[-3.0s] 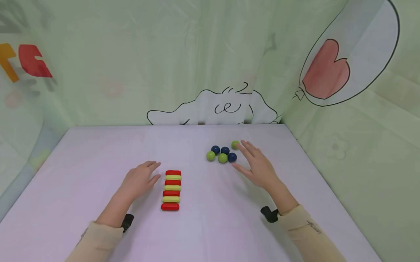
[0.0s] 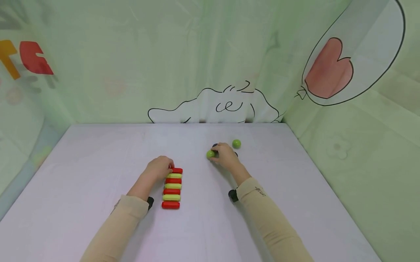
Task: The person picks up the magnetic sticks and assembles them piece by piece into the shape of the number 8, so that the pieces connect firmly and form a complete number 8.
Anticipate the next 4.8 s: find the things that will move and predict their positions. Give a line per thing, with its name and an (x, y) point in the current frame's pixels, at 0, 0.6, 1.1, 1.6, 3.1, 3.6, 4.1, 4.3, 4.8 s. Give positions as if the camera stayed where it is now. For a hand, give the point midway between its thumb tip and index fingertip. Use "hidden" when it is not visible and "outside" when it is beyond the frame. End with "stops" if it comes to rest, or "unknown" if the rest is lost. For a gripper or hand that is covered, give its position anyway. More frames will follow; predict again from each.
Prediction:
red magnetic stick: (175, 170) (177, 170) (181, 170) (184, 169) (190, 169) (192, 170) stops
green magnetic ball: (211, 155) (209, 157) (209, 161) (210, 164) (203, 169) stops
left hand: (183, 170) (185, 170) (189, 169) (192, 169) (198, 170) stops
right hand: (220, 155) (220, 157) (219, 161) (219, 164) (212, 170) (214, 170) stops

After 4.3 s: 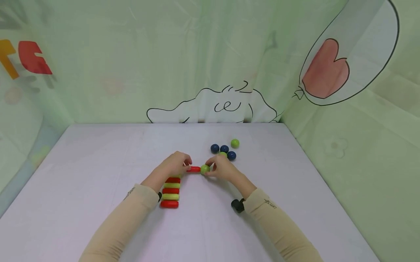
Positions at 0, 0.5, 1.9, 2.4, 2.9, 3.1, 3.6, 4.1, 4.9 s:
green magnetic ball: (205, 170) (204, 169) (206, 170) (206, 171) (205, 170) (205, 170) (206, 171) (199, 160) (182, 159)
green magnetic ball: (222, 155) (222, 155) (223, 156) (222, 157) (221, 158) (220, 159) (220, 161) (220, 161) (218, 164)
left hand: (201, 167) (200, 169) (201, 170) (201, 171) (207, 168) (212, 168) (216, 170) (211, 157) (193, 157)
right hand: (215, 170) (214, 170) (231, 157) (232, 158) (231, 158) (231, 159) (230, 160) (230, 161) (228, 165)

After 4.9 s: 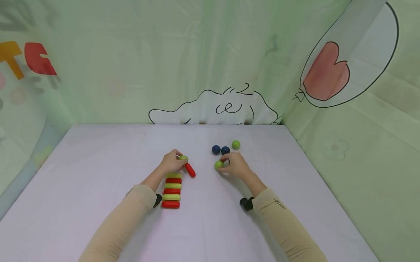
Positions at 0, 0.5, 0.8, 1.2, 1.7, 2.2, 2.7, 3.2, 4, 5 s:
green magnetic ball: (184, 159) (180, 166) (179, 167) (182, 167) stops
green magnetic ball: (219, 165) (217, 168) (216, 169) (212, 170) (208, 168) stops
right hand: (229, 166) (227, 168) (226, 169) (221, 169) (218, 168) (217, 166) (217, 166) (217, 164) (217, 166) (213, 165)

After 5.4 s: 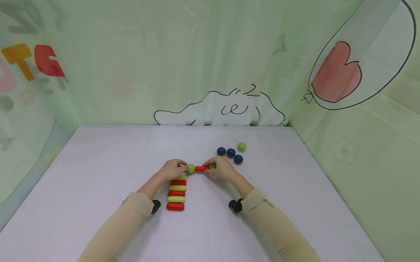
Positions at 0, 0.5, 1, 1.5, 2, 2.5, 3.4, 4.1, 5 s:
yellow magnetic stick: (180, 178) (180, 178) (180, 177) (183, 175) (184, 171) (185, 171) (192, 177) stops
left hand: (197, 166) (188, 175) (187, 176) (191, 173) (193, 170) (195, 171) (202, 177) stops
right hand: (213, 168) (214, 168) (215, 168) (217, 167) (217, 166) (217, 166) (217, 166) (216, 166) (222, 164)

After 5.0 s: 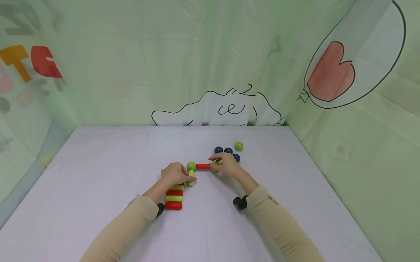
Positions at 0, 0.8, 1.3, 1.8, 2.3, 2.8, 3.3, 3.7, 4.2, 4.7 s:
blue magnetic ball: (236, 157) (236, 157) (235, 158) (234, 159) (232, 163) (227, 171) (218, 181) (209, 188) (198, 192) (195, 190)
right hand: (220, 163) (237, 157) (244, 155) (244, 157) (242, 161) (236, 170) (227, 180) (217, 186) (207, 191) (204, 189)

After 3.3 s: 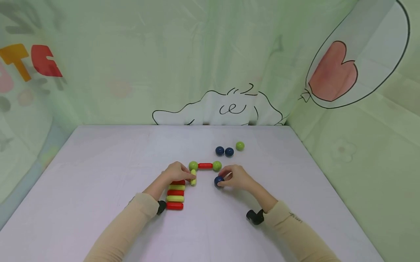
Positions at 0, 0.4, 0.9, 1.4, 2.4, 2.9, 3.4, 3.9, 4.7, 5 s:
blue magnetic ball: (219, 181) (210, 188) (199, 192) (196, 190) (194, 187) (193, 187) stops
right hand: (228, 180) (219, 186) (208, 191) (205, 190) (204, 186) (202, 185) (201, 185) (197, 189) (186, 208) (188, 209)

